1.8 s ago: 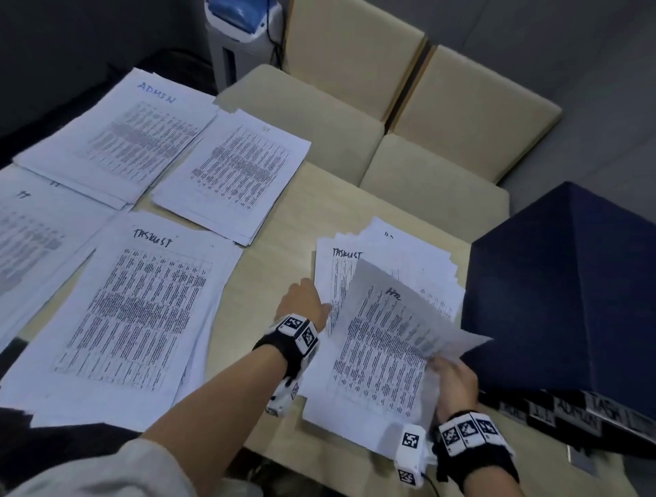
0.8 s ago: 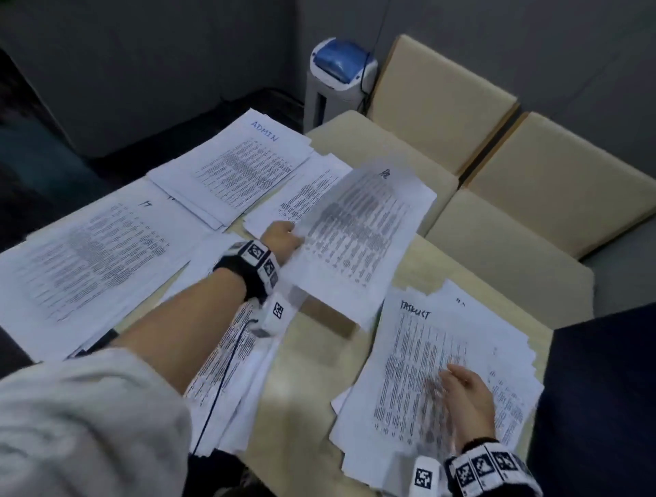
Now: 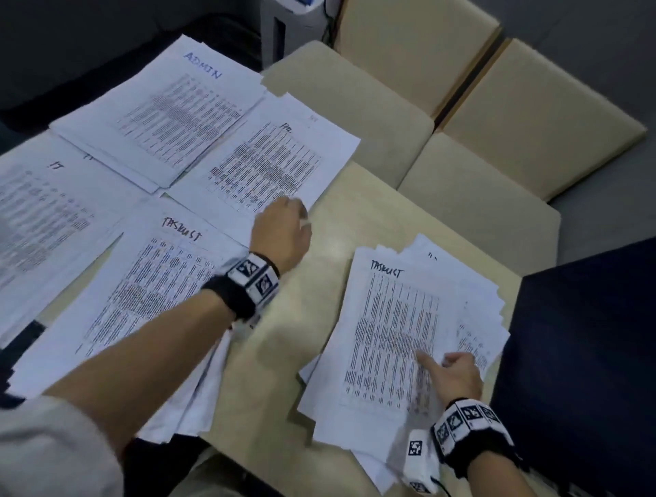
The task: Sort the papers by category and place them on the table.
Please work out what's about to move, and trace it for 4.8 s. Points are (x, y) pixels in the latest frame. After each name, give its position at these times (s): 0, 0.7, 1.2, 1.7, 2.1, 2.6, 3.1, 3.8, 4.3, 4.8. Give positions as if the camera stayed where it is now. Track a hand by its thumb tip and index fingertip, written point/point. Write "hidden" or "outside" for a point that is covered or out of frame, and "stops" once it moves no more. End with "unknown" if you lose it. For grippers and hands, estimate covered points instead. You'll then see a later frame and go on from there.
thin bunch of sheets marked TASKLIST: (387, 348) (429, 398) (420, 417) (410, 412) (408, 403) (346, 324) (155, 324) (153, 312) stops
thin bunch of sheets marked ADMIN: hidden hidden hidden (385, 331) (385, 331) (385, 331) (385, 331) (385, 331) (402, 381) (429, 404)
left hand: (307, 222)/(301, 214) (348, 311)/(335, 325) (340, 324)/(357, 328) (343, 315)/(339, 320) (355, 317)/(347, 317) (295, 308)/(287, 287) (84, 320)/(78, 293) (346, 326)/(325, 302) (352, 337)/(332, 333) (329, 323)/(331, 320)
right hand: (418, 351)/(445, 360) (470, 408)/(461, 401) (441, 405)/(439, 394) (439, 404)/(449, 408) (448, 413)/(449, 405) (383, 333)/(389, 322) (397, 360)/(395, 357) (411, 369)/(432, 366) (424, 377)/(448, 379) (470, 420)/(475, 403)

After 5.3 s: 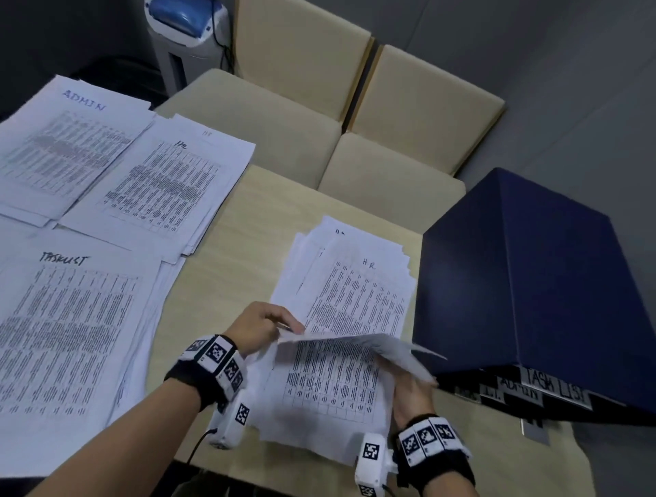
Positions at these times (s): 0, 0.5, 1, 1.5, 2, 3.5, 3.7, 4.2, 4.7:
thin bunch of sheets marked ADMIN: (333, 369) (351, 299) (123, 194) (33, 126) (45, 134) (50, 140) stops
bunch of sheets marked H.R.: (357, 302) (357, 302) (357, 302) (357, 302) (357, 302) (337, 343) (328, 353) (327, 361) (333, 358)
left hand: (270, 335)/(295, 333) (307, 304)/(305, 312) (57, 232)/(62, 218) outside outside (290, 314)/(279, 313) (278, 306)/(267, 324) (274, 325)/(296, 324) (280, 303)/(264, 300)
right hand: (380, 358)/(377, 350) (383, 314)/(382, 306) (248, 307)/(246, 310) (193, 334)/(219, 324) (192, 321)/(211, 319) (379, 359)/(384, 342) (379, 368)/(375, 359) (365, 353)/(371, 346) (374, 359)/(379, 348)

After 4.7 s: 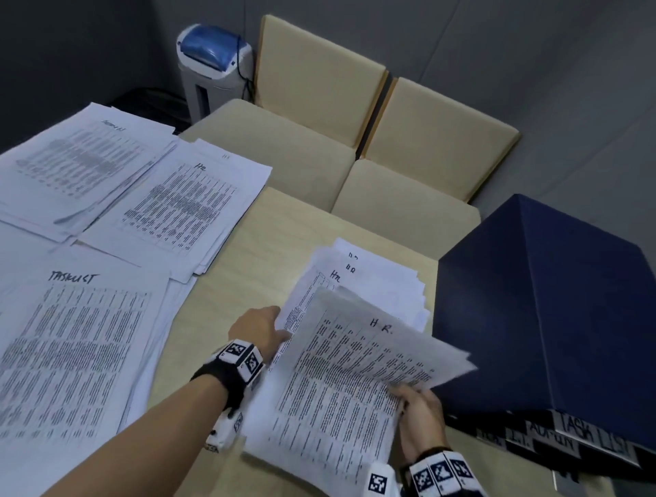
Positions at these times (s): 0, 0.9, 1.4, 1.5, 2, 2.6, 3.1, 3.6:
bunch of sheets marked H.R.: (343, 389) (355, 400) (351, 384) (349, 388) (378, 271) (299, 232) (182, 199) (158, 189)
left hand: (290, 327)/(274, 324) (302, 340)/(287, 319) (285, 348)/(302, 333) (282, 349)/(302, 336) (315, 277)/(321, 259) (239, 263)/(240, 269) (131, 199)/(134, 197) (227, 212)/(226, 217)
right hand: (388, 394)/(393, 382) (401, 403)/(408, 380) (387, 369)/(387, 377) (393, 377)/(397, 370) (413, 289)/(419, 273) (361, 311)/(362, 310) (347, 361)/(384, 369) (380, 361)/(397, 362)

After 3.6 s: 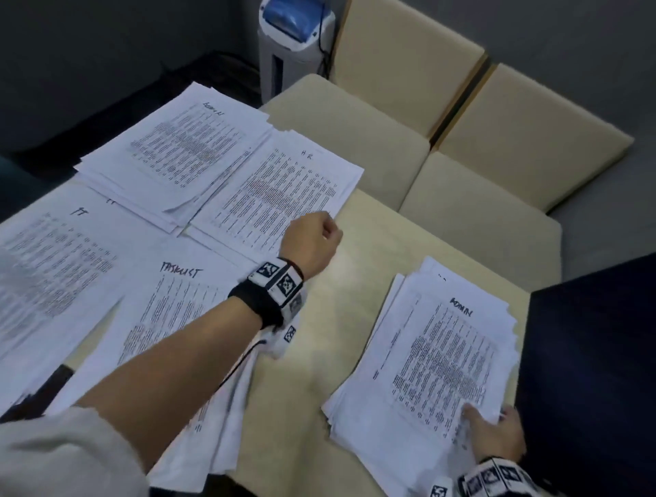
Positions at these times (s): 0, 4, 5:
thick bunch of sheets marked ADMIN: (441, 371) (440, 396) (432, 398)
left hand: (339, 231)/(337, 236) (358, 349)/(369, 357) (363, 349)/(379, 351)
right hand: (468, 403)/(484, 406) (523, 413)/(494, 405) (488, 397)/(489, 395)

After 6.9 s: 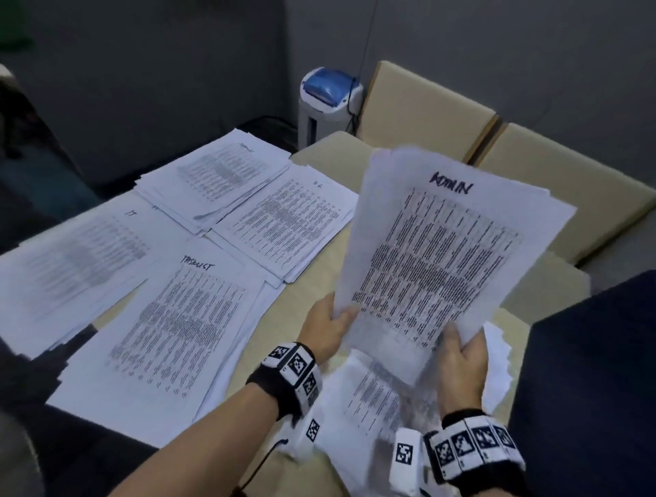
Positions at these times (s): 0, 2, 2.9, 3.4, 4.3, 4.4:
thick bunch of sheets marked ADMIN: (430, 261) (221, 171) stops
thick bunch of sheets marked TASKLIST: (374, 405) (374, 405) (410, 397) (418, 401) (403, 398) (407, 396)

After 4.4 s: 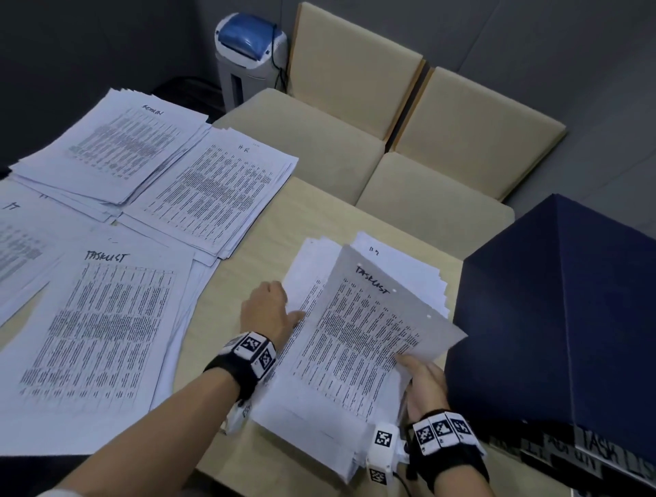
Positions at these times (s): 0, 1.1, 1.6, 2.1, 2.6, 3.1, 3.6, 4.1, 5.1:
thick bunch of sheets marked TASKLIST: (354, 346) (360, 345) (359, 380) (362, 357) (364, 355) (404, 244) (334, 211) (98, 308) (76, 325)
left hand: (305, 311)/(280, 298) (289, 293)/(290, 304) (278, 318)/(286, 302) (309, 319)/(292, 318) (291, 338)/(308, 323) (337, 248)/(327, 240) (260, 256)/(249, 239) outside/(10, 332) (290, 303)/(274, 291)
right hand: (396, 358)/(397, 352) (407, 368)/(412, 356) (407, 339)/(404, 351) (416, 379)/(417, 376) (411, 368)/(420, 361) (448, 279)/(446, 275) (361, 264)/(366, 255) (233, 323)/(243, 323) (373, 342)/(393, 342)

